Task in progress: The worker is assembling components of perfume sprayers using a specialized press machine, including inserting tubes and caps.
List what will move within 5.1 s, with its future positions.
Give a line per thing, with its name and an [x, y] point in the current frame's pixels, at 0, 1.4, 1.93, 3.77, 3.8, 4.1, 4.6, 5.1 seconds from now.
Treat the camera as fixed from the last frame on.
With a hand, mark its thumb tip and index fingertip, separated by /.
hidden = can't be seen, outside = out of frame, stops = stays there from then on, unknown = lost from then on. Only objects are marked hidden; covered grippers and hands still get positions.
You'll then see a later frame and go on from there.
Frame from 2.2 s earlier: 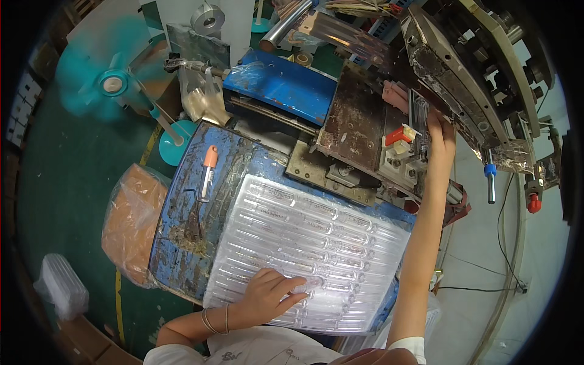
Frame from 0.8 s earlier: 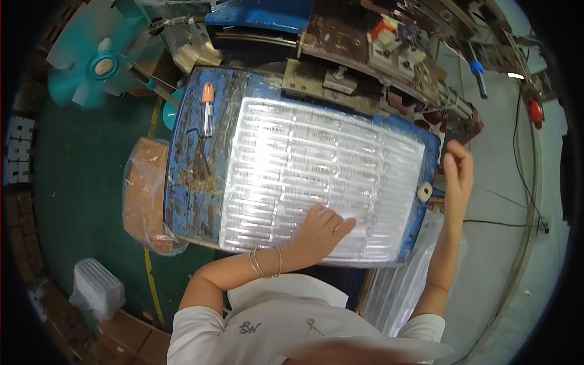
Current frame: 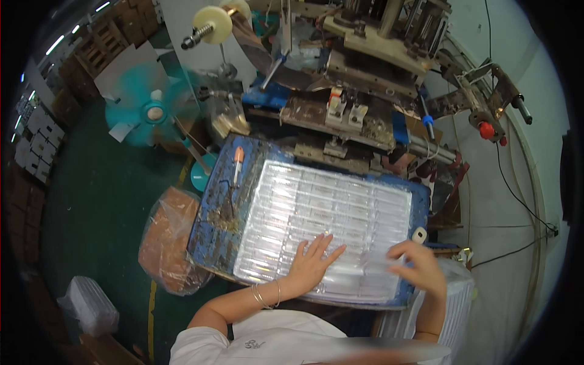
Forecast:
clear plastic tube: [357, 97] [329, 230] [329, 233] [339, 264] [339, 261] hidden hidden hidden
clear plastic tube: [381, 266] [381, 94] [379, 89] [380, 105] [380, 105] [380, 105] [380, 105] [383, 131]
clear plastic tube: hidden hidden hidden [343, 292] [344, 290] [343, 283] [421, 174] [404, 113]
left hand: [322, 264]/[342, 247] [326, 250]/[327, 230] [325, 252]/[326, 234] [335, 270]/[341, 254] [336, 267]/[342, 250] [318, 211]/[317, 191] [383, 128]/[381, 105] [375, 161]/[381, 138]
right hand: [392, 267]/[395, 257] [390, 91]/[391, 93] [395, 90]/[392, 89] [345, 299]/[346, 287] [344, 299]/[346, 287] [346, 292]/[349, 282] [430, 169]/[426, 160] [410, 105]/[408, 102]

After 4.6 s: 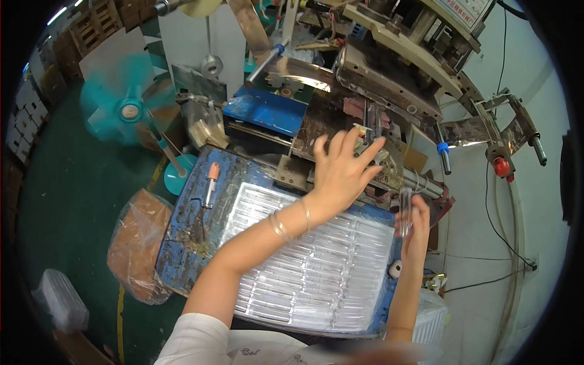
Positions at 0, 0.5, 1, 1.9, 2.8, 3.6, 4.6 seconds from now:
clear plastic tube: [374, 120] [374, 172] [318, 266] [313, 273] [316, 314] hidden hidden
clear plastic tube: [405, 211] [396, 145] [379, 122] [382, 120] [378, 134] [378, 134] [349, 259]
clear plastic tube: hidden hidden hidden hidden hidden [414, 219] [361, 115]
left hand: [375, 165]/[376, 140] [363, 206]/[375, 184] [319, 289]/[322, 270] [314, 296]/[314, 277] [304, 321]/[319, 314] [303, 286]/[309, 270] [335, 272]/[344, 254]
right hand: [416, 209]/[413, 198] [406, 139]/[403, 133] [384, 114]/[386, 117] [392, 117]/[390, 114] [401, 216]/[401, 211] [411, 212]/[409, 212] [392, 124]/[390, 125]

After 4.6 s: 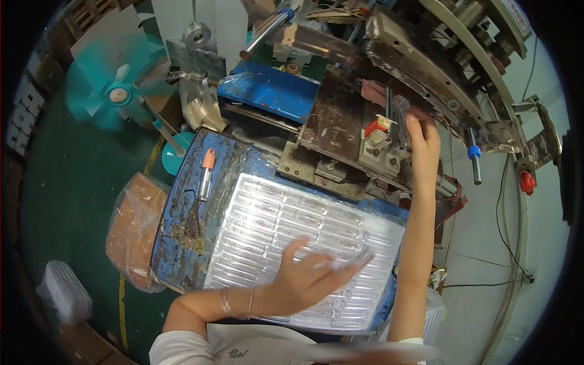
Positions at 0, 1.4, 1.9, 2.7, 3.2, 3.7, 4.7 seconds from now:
clear plastic tube: [356, 264] [325, 318] [323, 321] [305, 315] hidden hidden hidden
clear plastic tube: [402, 117] [378, 98] [381, 104] [420, 157] [420, 157] [437, 139] [217, 232]
clear plastic tube: hidden hidden hidden [382, 242] [422, 236] [466, 208] [434, 127]
left hand: [340, 281]/[353, 266] [321, 331]/[325, 315] [319, 333]/[325, 318] [303, 328]/[309, 320] [295, 246]/[299, 229] [399, 160]/[406, 136] [184, 222]/[195, 223]
right hand: [415, 116]/[410, 117] [414, 112]/[410, 105] [420, 114]/[413, 107] [383, 245]/[387, 233] [412, 218]/[406, 207] [435, 186]/[429, 173] [400, 115]/[400, 112]

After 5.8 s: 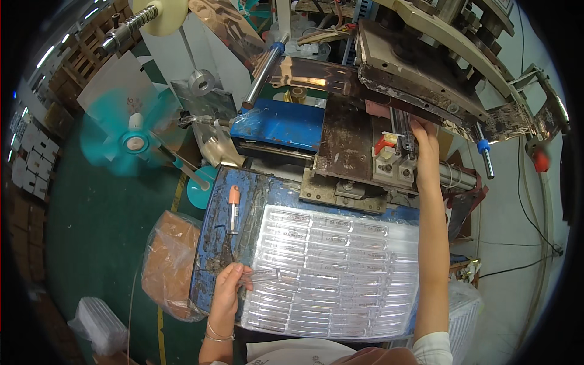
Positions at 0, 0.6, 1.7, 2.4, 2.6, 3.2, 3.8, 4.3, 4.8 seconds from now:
clear plastic tube: [262, 276] [266, 272] [396, 239] [407, 226] hidden hidden hidden hidden hidden
clear plastic tube: [405, 130] [409, 132] [451, 172] [451, 172] [451, 172] [427, 140] [342, 275] stops
clear plastic tube: hidden hidden hidden hidden [398, 245] [454, 202] [407, 131] [406, 126] [405, 127]
left hand: [239, 265]/[249, 272] [244, 263]/[253, 270] [385, 247]/[385, 232] [388, 241]/[395, 223] [369, 240]/[374, 222] [413, 158]/[415, 138] [338, 291]/[340, 273] stops
right hand: [417, 122]/[410, 119] [415, 122]/[409, 119] [449, 260]/[440, 257] [420, 270]/[436, 255] [402, 257]/[406, 245] [465, 198]/[460, 187] [410, 119]/[412, 119] [416, 117]/[412, 112] [416, 114]/[412, 107]

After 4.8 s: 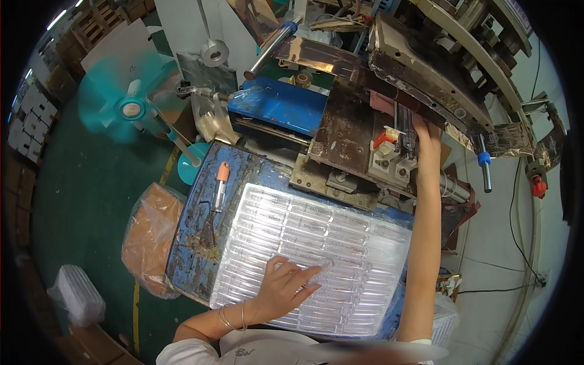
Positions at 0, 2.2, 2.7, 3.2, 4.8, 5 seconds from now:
clear plastic tube: [407, 128] [404, 129] [347, 258] [317, 268] [315, 274] [353, 274]
clear plastic tube: hidden [436, 194] [407, 128] [405, 127] [406, 135] [406, 135]
left hand: [316, 286]/[318, 268] [407, 153]/[415, 136] [333, 278]/[341, 260] [310, 284]/[315, 268] [309, 288]/[314, 272] [338, 286]/[349, 270]
right hand: [420, 116]/[417, 110] [450, 192]/[443, 181] [404, 122]/[409, 127] [416, 120]/[417, 115] [429, 131]/[425, 122] [451, 195]/[453, 184]

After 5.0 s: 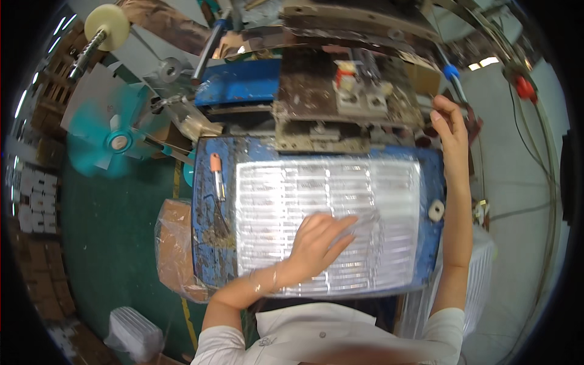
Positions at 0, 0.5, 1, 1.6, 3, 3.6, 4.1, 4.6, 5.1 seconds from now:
clear plastic tube: [360, 222] [392, 196] hidden hidden hidden hidden hidden hidden hidden
clear plastic tube: [369, 68] [369, 68] [369, 68] [361, 57] [236, 247] [229, 239] [216, 243] [217, 241] [220, 241]
clear plastic tube: hidden [398, 222] [440, 167] [434, 126] [365, 55] [366, 55] [367, 63] stops
left hand: [349, 238]/[353, 219] [382, 208]/[393, 194] [320, 179]/[316, 159] [380, 78]/[378, 62] [247, 244]/[246, 248] [240, 235]/[234, 232] [225, 244]/[213, 231] [226, 236]/[219, 235] [231, 235]/[225, 232]
right hand: [435, 114]/[435, 103] [398, 230]/[400, 218] [444, 168]/[441, 162] [445, 124]/[437, 111] [378, 53]/[374, 46] [383, 55]/[376, 46] [375, 52]/[371, 48] stops

